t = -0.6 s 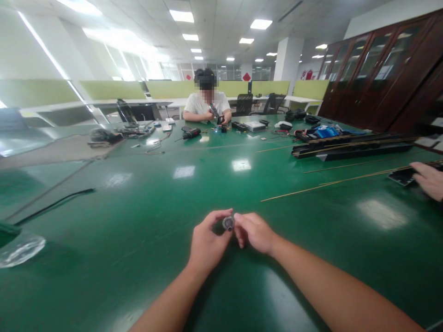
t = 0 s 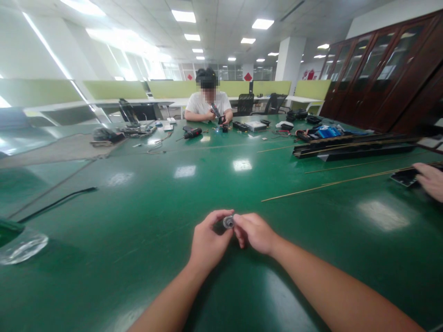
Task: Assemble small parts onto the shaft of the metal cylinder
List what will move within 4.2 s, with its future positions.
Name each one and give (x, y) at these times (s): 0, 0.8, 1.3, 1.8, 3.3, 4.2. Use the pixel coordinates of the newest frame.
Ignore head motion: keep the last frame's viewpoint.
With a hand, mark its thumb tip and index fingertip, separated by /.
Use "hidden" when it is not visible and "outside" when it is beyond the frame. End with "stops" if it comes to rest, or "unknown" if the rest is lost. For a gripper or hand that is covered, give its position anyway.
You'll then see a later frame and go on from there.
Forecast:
small metal cylinder with shaft: (229, 221) (227, 220) (229, 216) (224, 215) (226, 216) (220, 211)
left hand: (232, 225)/(233, 214) (234, 223)/(231, 216) (233, 222)/(233, 211) (230, 217)/(229, 204) (231, 223)/(229, 209) (224, 214)/(222, 205)
right hand: (232, 214)/(238, 237) (235, 211)/(238, 236) (235, 211)/(238, 235) (236, 218)/(248, 225) (236, 219)/(234, 218) (237, 217)/(235, 215)

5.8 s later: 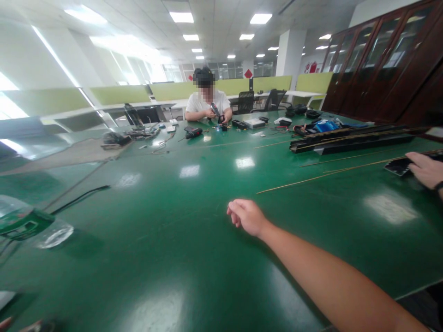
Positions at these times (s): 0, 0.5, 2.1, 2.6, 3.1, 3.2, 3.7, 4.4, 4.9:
small metal cylinder with shaft: hidden hidden hidden hidden (160, 236) (199, 218) (219, 213) (220, 214) (222, 211)
right hand: (229, 203)/(229, 215) (220, 230)/(222, 230) (216, 254)/(216, 246) (217, 255)/(216, 246) (219, 234)/(227, 231) (227, 220)/(227, 215) (231, 218)/(227, 208) (232, 218)/(229, 205) (232, 217)/(227, 212)

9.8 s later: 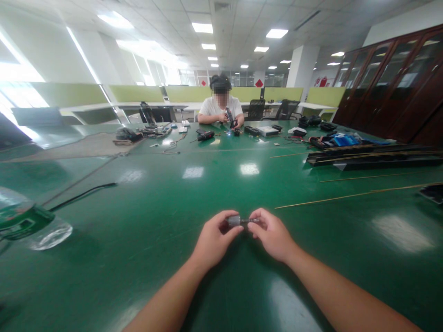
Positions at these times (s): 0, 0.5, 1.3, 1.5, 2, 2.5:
small metal cylinder with shaft: (235, 220) (235, 221) (234, 220) (234, 219) (233, 219) (223, 213)
left hand: (241, 227)/(239, 215) (240, 227)/(239, 216) (240, 226)/(239, 215) (240, 225)/(239, 215) (240, 225)/(237, 215) (231, 214)/(223, 212)
right hand: (250, 225)/(250, 223) (250, 225)/(250, 223) (250, 224)/(250, 222) (251, 224)/(251, 222) (250, 223)/(251, 221) (263, 203)/(260, 218)

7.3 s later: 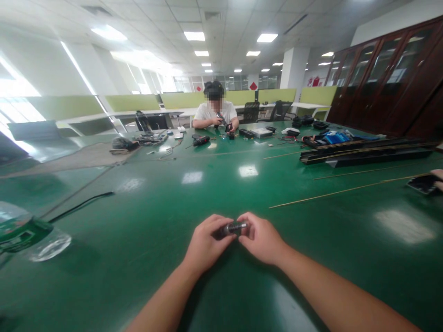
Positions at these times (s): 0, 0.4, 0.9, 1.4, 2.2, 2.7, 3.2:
small metal cylinder with shaft: (234, 228) (230, 231) (229, 232) (229, 232) (226, 230) (225, 228) (222, 224)
left hand: (234, 234)/(237, 225) (235, 236)/(240, 226) (234, 235)/(230, 231) (235, 235)/(230, 231) (232, 234)/(228, 229) (232, 234)/(227, 227) (232, 228)/(224, 222)
right hand: (243, 239)/(238, 225) (242, 238)/(237, 230) (240, 235)/(237, 232) (239, 235)/(238, 234) (241, 230)/(241, 231) (244, 226)/(245, 228) (248, 216)/(251, 224)

